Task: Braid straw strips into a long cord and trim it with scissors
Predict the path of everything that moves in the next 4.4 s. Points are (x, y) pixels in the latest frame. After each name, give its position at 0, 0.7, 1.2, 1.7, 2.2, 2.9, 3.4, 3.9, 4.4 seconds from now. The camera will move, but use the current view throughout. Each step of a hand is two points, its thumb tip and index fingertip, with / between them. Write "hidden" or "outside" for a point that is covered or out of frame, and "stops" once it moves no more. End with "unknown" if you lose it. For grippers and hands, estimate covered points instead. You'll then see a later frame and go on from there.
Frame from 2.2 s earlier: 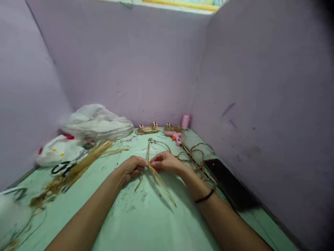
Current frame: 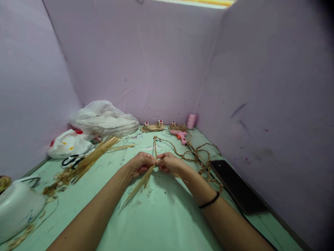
left hand: (156, 163)/(154, 165) (152, 166)/(152, 166) (152, 168)/(151, 169) (163, 173)/(158, 174) (155, 168)/(157, 170) (155, 168)/(153, 170) (155, 166)/(153, 168) (151, 170)/(150, 173) (160, 176)/(160, 177)
right hand: (156, 164)/(157, 160) (155, 163)/(159, 165) (156, 167)/(156, 167) (157, 166)/(157, 166) (156, 167)/(157, 166) (158, 171)/(157, 174) (159, 160)/(158, 165) (157, 169)/(159, 170) (158, 169)/(159, 168)

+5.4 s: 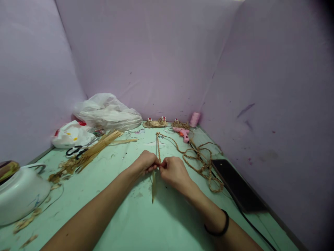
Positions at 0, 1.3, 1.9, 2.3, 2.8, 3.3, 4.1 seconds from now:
left hand: (159, 165)/(156, 167) (161, 170)/(160, 173) (157, 166)/(155, 166) (156, 167)/(154, 168) (156, 167)/(153, 168) (156, 165)/(154, 166) (144, 160)/(144, 160)
right hand: (161, 168)/(160, 171) (160, 166)/(161, 166) (160, 168)/(161, 166) (163, 166)/(166, 169) (156, 175)/(154, 174) (159, 165)/(159, 166) (157, 167)/(158, 167)

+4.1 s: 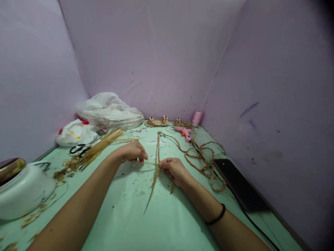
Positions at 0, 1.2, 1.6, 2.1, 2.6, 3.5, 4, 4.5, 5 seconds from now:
straw strip: (127, 140) (136, 173) (137, 176) (135, 178) (138, 180) (138, 188) (138, 187) (136, 181) (137, 185)
left hand: (147, 158)/(146, 159) (145, 168)/(146, 170) (149, 166)/(149, 168) (147, 166)/(147, 167) (151, 167)/(154, 167) (154, 166)/(155, 167) (156, 165)/(155, 166) (156, 165)/(152, 169) (152, 166)/(152, 167)

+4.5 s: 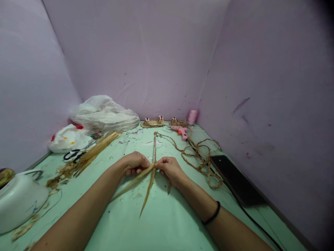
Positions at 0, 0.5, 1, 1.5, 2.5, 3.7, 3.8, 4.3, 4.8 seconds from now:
straw strip: (132, 184) (133, 188) (140, 193) (136, 191) (137, 193) (148, 190) (149, 190) (157, 191) (156, 192)
left hand: (152, 166)/(149, 171) (148, 168)/(148, 169) (152, 169)/(152, 170) (147, 165)/(150, 168) (152, 167)/(150, 168) (162, 166)/(151, 168) (160, 167)/(151, 167) (156, 167)/(154, 170) (154, 168)/(152, 169)

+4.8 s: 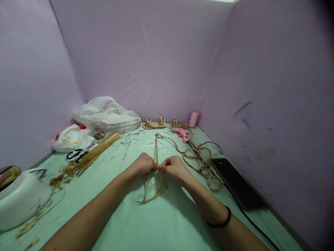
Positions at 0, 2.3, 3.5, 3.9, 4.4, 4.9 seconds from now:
left hand: (155, 170)/(154, 170) (158, 175)/(158, 178) (156, 172)/(152, 173) (157, 170)/(154, 171) (156, 171)/(156, 173) (153, 172)/(151, 175)

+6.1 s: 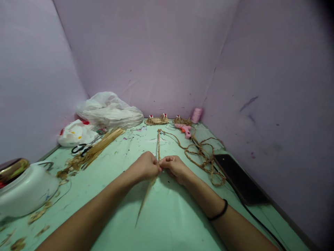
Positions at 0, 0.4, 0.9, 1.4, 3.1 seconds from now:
left hand: (160, 173)/(157, 175) (159, 161)/(156, 167) (157, 168)/(155, 170) (159, 167)/(156, 171) (159, 169)/(157, 173)

